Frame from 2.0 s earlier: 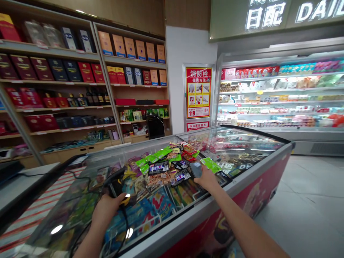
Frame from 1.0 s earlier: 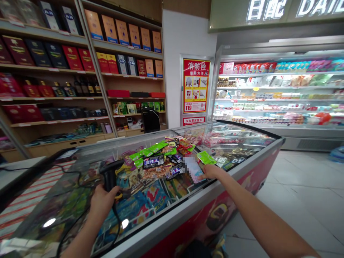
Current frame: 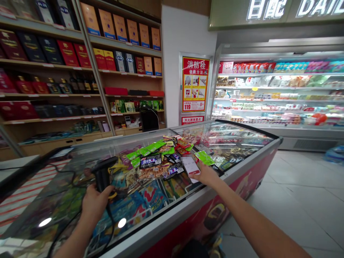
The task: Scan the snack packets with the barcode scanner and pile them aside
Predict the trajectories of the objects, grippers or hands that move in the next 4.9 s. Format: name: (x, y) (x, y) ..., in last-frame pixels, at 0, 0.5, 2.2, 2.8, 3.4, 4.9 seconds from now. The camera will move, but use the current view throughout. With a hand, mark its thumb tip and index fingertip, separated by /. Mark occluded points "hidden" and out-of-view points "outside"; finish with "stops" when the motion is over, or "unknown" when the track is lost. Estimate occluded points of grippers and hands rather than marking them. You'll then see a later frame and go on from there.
black and yellow barcode scanner: (103, 174) (103, 172) hidden (127, 171) (127, 185) (159, 171)
smartphone: (191, 168) (198, 172) (200, 174) stops
green snack packet: (204, 158) (204, 158) (193, 147) (92, 171) (96, 171) (136, 157)
left hand: (111, 184)/(104, 187) (113, 184)/(106, 184) (189, 147)/(184, 144) (91, 171)/(91, 172) (94, 172)/(98, 171) (131, 160)/(134, 157)
right hand: (190, 176)/(198, 163) (199, 184)/(206, 167) (160, 158)/(147, 164) (120, 171)/(125, 173) (114, 191)/(123, 190) (151, 175)/(157, 174)

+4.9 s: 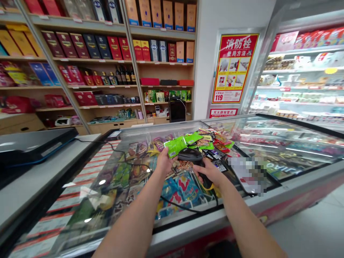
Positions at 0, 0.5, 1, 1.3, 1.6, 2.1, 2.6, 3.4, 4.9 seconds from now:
black and yellow barcode scanner: (198, 163) (198, 164) (199, 165) (194, 164) (158, 172) (100, 193) (104, 183) (217, 151) (203, 150)
green snack packet: (176, 146) (176, 145) (176, 146) (171, 147) (136, 156) (65, 188) (74, 184) (71, 192) (71, 192)
green snack packet: (192, 138) (192, 138) (192, 138) (192, 138) (192, 138) (192, 138) (192, 138) (192, 138) (181, 138)
left hand: (168, 147)/(170, 145) (168, 145)/(170, 144) (169, 145)/(171, 145) (164, 148)/(166, 147) (129, 158)/(132, 156) (63, 181)/(67, 182) (79, 173)/(78, 170) unknown
right hand: (192, 167)/(195, 167) (191, 166)/(196, 169) (191, 167)/(195, 168) (186, 164)/(189, 165) (148, 170)/(154, 172) (83, 195)/(96, 195) (82, 185)/(99, 187) (211, 149)/(209, 150) (198, 149)/(196, 150)

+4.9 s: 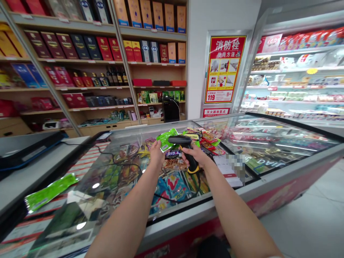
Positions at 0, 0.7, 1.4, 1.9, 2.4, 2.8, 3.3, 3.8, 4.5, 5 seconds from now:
black and yellow barcode scanner: (187, 149) (178, 149) (177, 152) (145, 163) (110, 184) (115, 176) (176, 151) (197, 149) (191, 155) (192, 156)
green snack packet: (167, 138) (162, 132) (159, 135) (116, 152) (59, 189) (44, 199) (50, 197) stops
green snack packet: hidden hidden (160, 147) (160, 147) (160, 147) (160, 147) (160, 147) (165, 143) (171, 137) (173, 138)
left hand: (161, 139)/(160, 141) (156, 132)/(155, 135) (153, 134)/(153, 136) (110, 152)/(110, 153) (49, 188)/(48, 188) (71, 173)/(68, 167) (160, 144)/(158, 147) unknown
right hand: (181, 149)/(181, 149) (171, 153)/(174, 152) (170, 155)/(174, 156) (136, 167)/(138, 165) (94, 191)/(104, 185) (101, 184)/(109, 178) (168, 152)/(169, 151) (191, 149)/(190, 147) (185, 157)/(186, 156) (184, 158)/(187, 158)

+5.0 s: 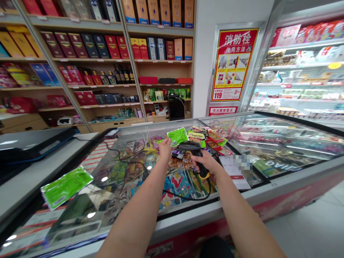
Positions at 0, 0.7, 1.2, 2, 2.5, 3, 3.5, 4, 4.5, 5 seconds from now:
black and yellow barcode scanner: (197, 155) (196, 155) (161, 159) (119, 170) (165, 153) (198, 149) (200, 152) (195, 156) stops
green snack packet: (178, 136) (177, 137) (136, 148) (84, 171) (81, 169) stops
black and purple snack packet: hidden hidden (180, 143) (180, 143) (180, 143) (179, 142) (171, 134) (169, 140) (170, 141) (166, 143)
left hand: (172, 138)/(173, 139) (171, 139)/(173, 140) (129, 151)/(130, 152) (70, 170)/(55, 163) (148, 147)/(147, 144) (177, 143)/(170, 144) (165, 139)/(166, 139) (162, 141)/(163, 144) (162, 141)/(163, 143) (158, 144)/(160, 147)
right hand: (189, 157)/(192, 157) (190, 156)/(191, 156) (153, 161)/(155, 160) (104, 174)/(113, 170) (156, 155)/(160, 154) (191, 149)/(191, 148) (193, 153)/(195, 153) (188, 158)/(192, 157) (188, 158)/(191, 157) (186, 158)/(185, 157)

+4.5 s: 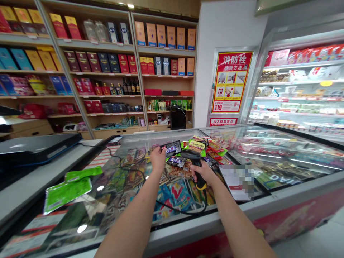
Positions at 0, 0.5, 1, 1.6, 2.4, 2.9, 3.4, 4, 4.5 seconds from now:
black and yellow barcode scanner: (196, 165) (194, 166) (149, 170) (110, 185) (180, 162) (198, 166) (195, 170) (187, 167) (144, 172)
black and purple snack packet: (171, 149) (167, 151) (105, 172) (79, 185) (83, 197) stops
black and purple snack packet: (176, 162) (176, 162) (176, 162) (176, 162) (176, 162) (172, 152) (166, 150) (158, 149) (108, 160)
left hand: (164, 149)/(165, 151) (160, 152)/(161, 155) (99, 170)/(101, 173) (65, 182)/(55, 177) (171, 161)/(167, 162) (165, 153)/(164, 155) (158, 153)/(160, 153) (150, 153)/(153, 153) (100, 166)/(105, 165)
right hand: (188, 166)/(192, 166) (187, 166)/(186, 166) (141, 172)/(143, 172) (95, 189)/(105, 187) (172, 164)/(176, 165) (192, 166)/(191, 165) (187, 171)/(190, 173) (179, 167)/(183, 170) (133, 175)/(139, 174)

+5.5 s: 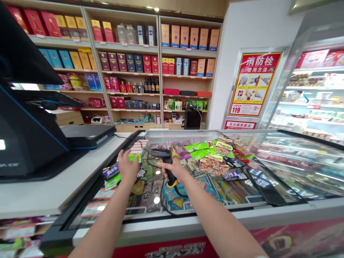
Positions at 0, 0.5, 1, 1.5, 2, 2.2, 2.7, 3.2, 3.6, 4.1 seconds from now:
black and yellow barcode scanner: (167, 162) (213, 157) (224, 159) (218, 163) (219, 162) (217, 163) (201, 162) (157, 170) (144, 174) (168, 160)
black and purple snack packet: (113, 171) (118, 166) (118, 166) (118, 166) (118, 166) (118, 166) (118, 166) hidden hidden hidden
green snack packet: (199, 154) (199, 154) (201, 147) (199, 143) (199, 143) (198, 143) (175, 148) (127, 161) (119, 174) (111, 180)
right hand: (156, 165)/(159, 164) (207, 156)/(208, 158) (218, 158)/(218, 159) (212, 163)/(212, 165) (212, 164)/(215, 167) (212, 165)/(215, 167) (196, 163)/(196, 163) (150, 171)/(150, 171) (134, 177)/(140, 177) (161, 162)/(163, 162)

